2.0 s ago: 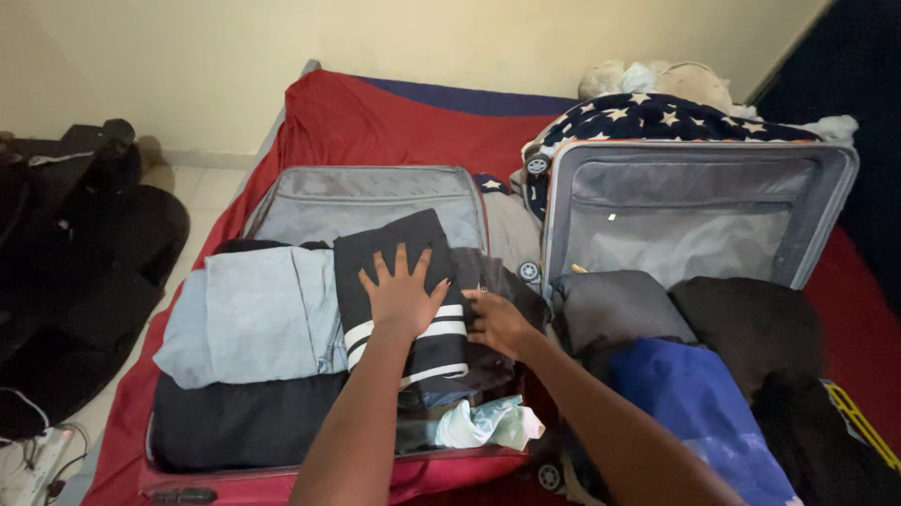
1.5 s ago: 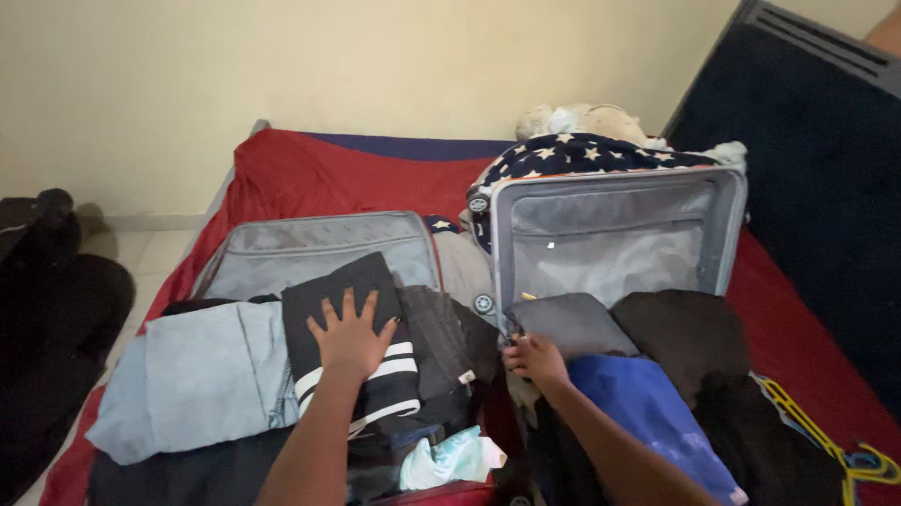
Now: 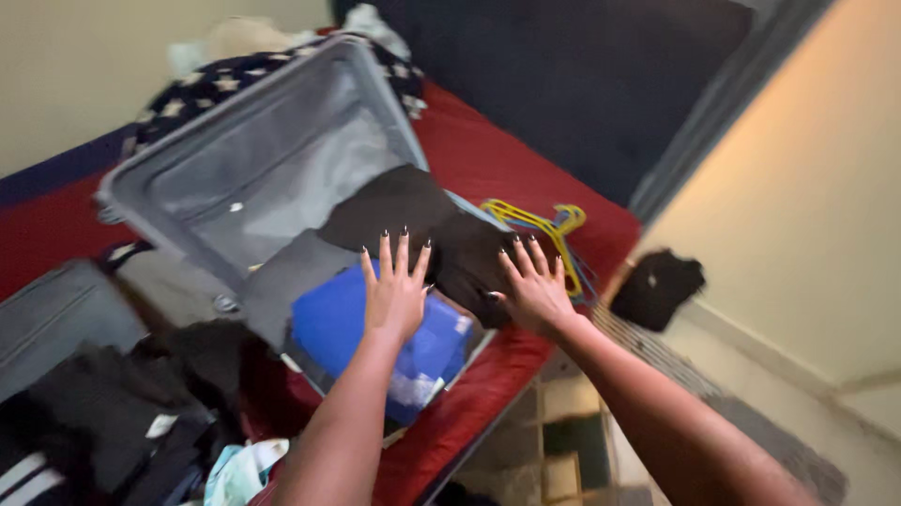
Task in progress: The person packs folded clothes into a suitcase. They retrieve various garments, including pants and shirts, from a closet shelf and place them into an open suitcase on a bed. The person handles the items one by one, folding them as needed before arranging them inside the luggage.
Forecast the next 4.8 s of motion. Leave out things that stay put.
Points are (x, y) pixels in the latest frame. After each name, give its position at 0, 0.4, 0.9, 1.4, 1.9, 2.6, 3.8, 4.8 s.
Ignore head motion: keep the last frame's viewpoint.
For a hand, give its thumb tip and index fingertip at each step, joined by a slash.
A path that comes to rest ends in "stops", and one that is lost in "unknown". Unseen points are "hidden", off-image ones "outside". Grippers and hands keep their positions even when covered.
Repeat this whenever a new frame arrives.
left hand: (428, 291)/(426, 246) (535, 333)/(552, 291) (693, 359)/(728, 338) (883, 448)/outside outside outside outside outside
right hand: (495, 298)/(504, 253) (623, 378)/(649, 343) (791, 467)/(841, 446) outside outside outside outside outside

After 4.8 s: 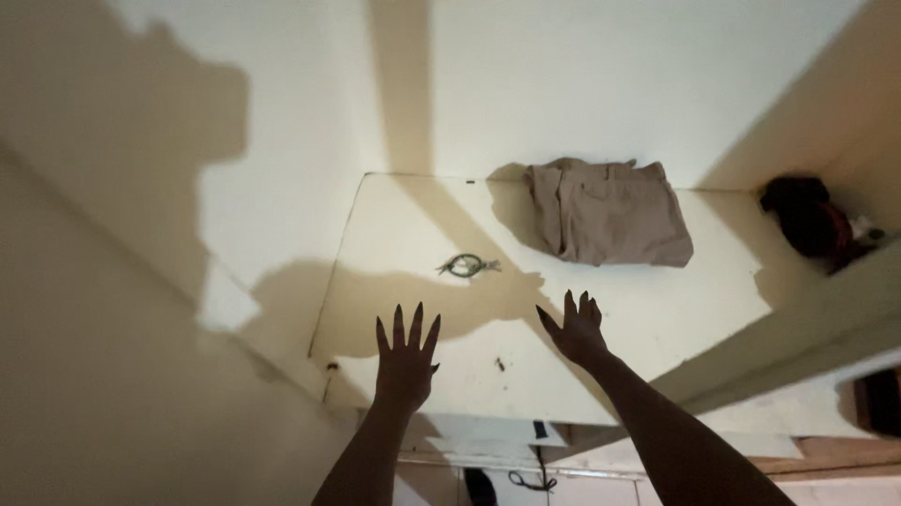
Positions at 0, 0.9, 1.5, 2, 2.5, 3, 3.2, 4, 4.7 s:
folded khaki pants: (610, 212) (610, 212) (605, 205) (606, 204) (586, 209) (564, 209) (560, 219) (524, 250) (528, 408)
left hand: (440, 364)/(437, 313) (495, 276)/(495, 230) (546, 221)/(533, 178) (555, 218)/(548, 234) (545, 181)/(556, 191) (505, 196)/(520, 205) (496, 208)/(509, 223) (452, 239)/(444, 245) (431, 391)/(442, 381)
right hand: (540, 319)/(571, 291) (615, 241)/(610, 253) (637, 241)/(627, 253) (658, 220)/(672, 242) (655, 249)/(648, 275) (636, 230)/(604, 247) (623, 234)/(591, 251) (619, 257)/(579, 261) (651, 398)/(621, 379)

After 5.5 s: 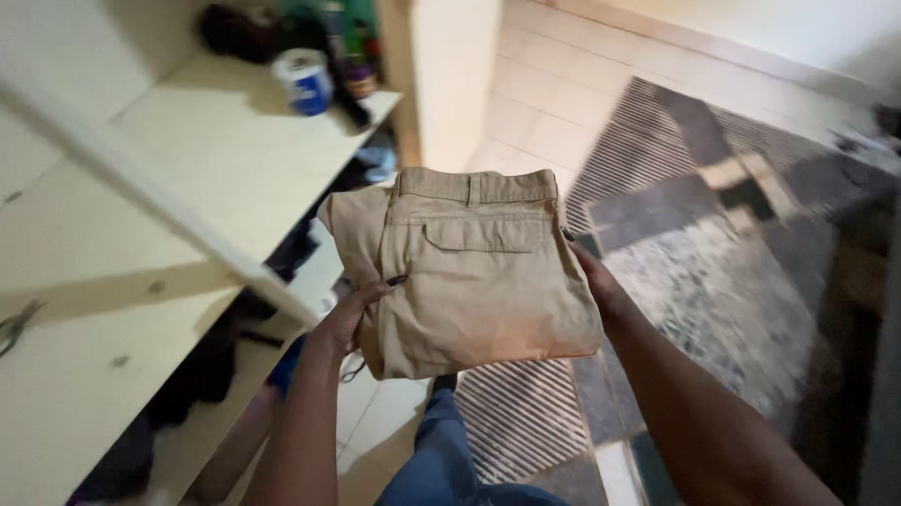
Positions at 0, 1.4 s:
folded khaki pants: (472, 271) (871, 301)
left hand: (387, 289)/(396, 285) (820, 223)/(812, 248)
right hand: (568, 246)/(542, 248) outside

